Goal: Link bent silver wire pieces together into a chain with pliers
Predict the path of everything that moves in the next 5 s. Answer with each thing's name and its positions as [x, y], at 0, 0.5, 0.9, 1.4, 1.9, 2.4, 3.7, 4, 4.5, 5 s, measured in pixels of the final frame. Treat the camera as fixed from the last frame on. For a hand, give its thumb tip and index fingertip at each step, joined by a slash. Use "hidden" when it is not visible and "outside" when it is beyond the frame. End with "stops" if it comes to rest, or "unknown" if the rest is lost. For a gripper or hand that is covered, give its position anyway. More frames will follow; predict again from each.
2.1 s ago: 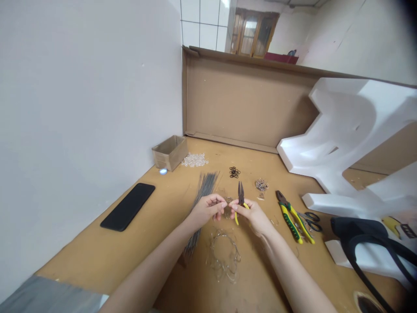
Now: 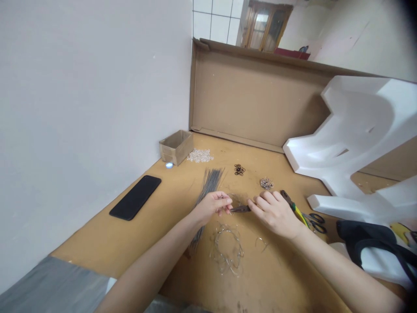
yellow-handled needle-nose pliers: [246, 209] [246, 208] [246, 208] [246, 208] [252, 212] [257, 210] [250, 214] [252, 210] [243, 207] [241, 209]
left hand: [233, 201]/[229, 203] [233, 200]/[229, 203] [234, 202]/[229, 205] [234, 200]/[230, 203] [234, 206]/[233, 209] [235, 206]/[234, 207] [236, 209]/[231, 210] [236, 207]/[232, 209] [235, 210]/[233, 210] [230, 211]/[232, 211]
right hand: [255, 207]/[248, 202] [254, 208]/[250, 203] [255, 208]/[248, 202] [253, 206]/[252, 205] [255, 212]/[257, 215] [258, 212]/[261, 214] [260, 211]/[249, 207] [256, 210]/[251, 207] [237, 211]/[238, 215] [234, 213]/[234, 217]

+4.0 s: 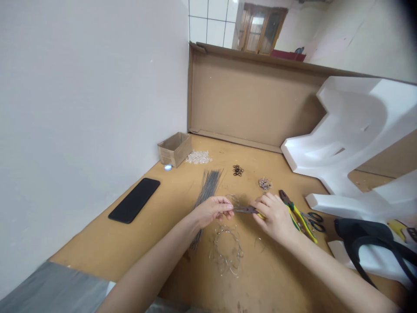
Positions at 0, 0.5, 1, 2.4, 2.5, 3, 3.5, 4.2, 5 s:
yellow-handled needle-nose pliers: [250, 210] [241, 207] [239, 209] [247, 214] [247, 214] [247, 215] [247, 214] [250, 225] [255, 223]
right hand: [253, 210]/[249, 207] [235, 211]/[236, 215] [232, 213]/[233, 218] [255, 214]/[250, 208] [254, 213]/[250, 208] [255, 214]/[250, 208] [253, 213]/[249, 209] [244, 228]/[252, 238] [256, 225]/[258, 222]

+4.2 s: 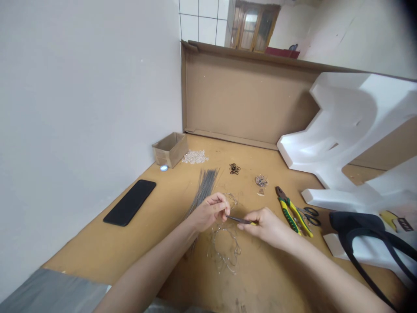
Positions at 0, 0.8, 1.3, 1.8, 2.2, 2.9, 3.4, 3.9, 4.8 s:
yellow-handled needle-nose pliers: [246, 222] [252, 220] [265, 223] stops
small bent silver wire piece: [227, 215] [229, 212] [233, 211] [227, 215] [227, 228] [228, 228] [226, 230] [226, 232] hidden
left hand: [227, 204]/[224, 205] [227, 209]/[225, 210] [232, 214]/[231, 215] [221, 229]/[225, 221] [218, 232]/[223, 230] stops
right hand: [240, 225]/[248, 235] [253, 221]/[255, 219] [238, 211]/[234, 211] [237, 223]/[236, 227] [232, 228]/[232, 232] [232, 229]/[231, 232] [232, 231]/[230, 235] [232, 232]/[231, 238] [233, 234]/[231, 241]

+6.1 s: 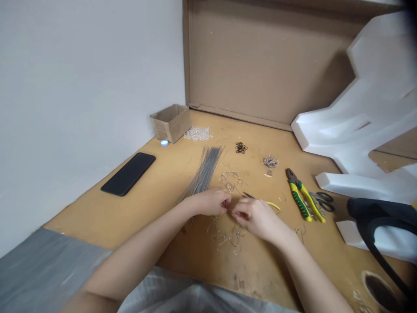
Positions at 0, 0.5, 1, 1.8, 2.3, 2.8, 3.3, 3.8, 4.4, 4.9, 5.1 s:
silver wire chain: [226, 232] [226, 231] [227, 229] [231, 228] [238, 225] [238, 221] [236, 221] stops
left hand: [223, 209]/[227, 209] [226, 209]/[227, 212] [226, 211]/[228, 212] [236, 205]/[234, 207] [240, 195]/[241, 199] [240, 189]/[240, 192] [241, 193]/[239, 195] [241, 194]/[239, 195] [237, 201]/[237, 203] [239, 199]/[237, 201] [240, 198]/[238, 200]
right hand: [236, 214]/[235, 220] [239, 207]/[236, 211] [241, 204]/[237, 208] [241, 205]/[239, 207] [239, 206]/[240, 200] [238, 200]/[241, 194] [237, 200]/[241, 193] [237, 202]/[238, 193] [236, 206]/[236, 204] [236, 204]/[236, 203] [237, 202]/[238, 203]

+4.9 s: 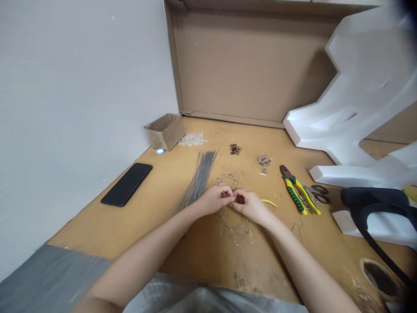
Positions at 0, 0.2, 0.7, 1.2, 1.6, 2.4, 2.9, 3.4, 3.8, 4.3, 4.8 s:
silver wire chain: [234, 223] [231, 222] [232, 221] [230, 220] stops
right hand: [232, 204]/[232, 203] [232, 202]/[233, 203] [235, 199]/[234, 201] [233, 198]/[234, 200] stops

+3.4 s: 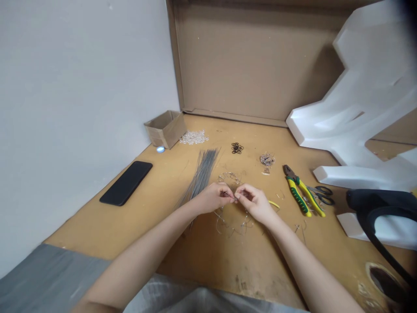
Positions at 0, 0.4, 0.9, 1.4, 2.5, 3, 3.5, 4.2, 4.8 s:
yellow-handled needle-nose pliers: [272, 203] [272, 203] [272, 203] [272, 203] [272, 203] [272, 203] [272, 203] [272, 203] [252, 199]
left hand: [235, 200]/[234, 202] [235, 200]/[234, 202] [235, 200]/[235, 202] [235, 200]/[233, 203] [228, 204]/[228, 204] [234, 198]/[233, 194] [233, 194]/[234, 196] [234, 195]/[234, 194] [228, 192]/[233, 193]
right hand: [235, 195]/[236, 197] [236, 194]/[237, 197] [235, 195]/[236, 198] [235, 196]/[235, 198] [239, 197]/[235, 197] [240, 195]/[237, 193] [240, 196]/[243, 196] [241, 213]/[237, 210] [252, 206]/[250, 201]

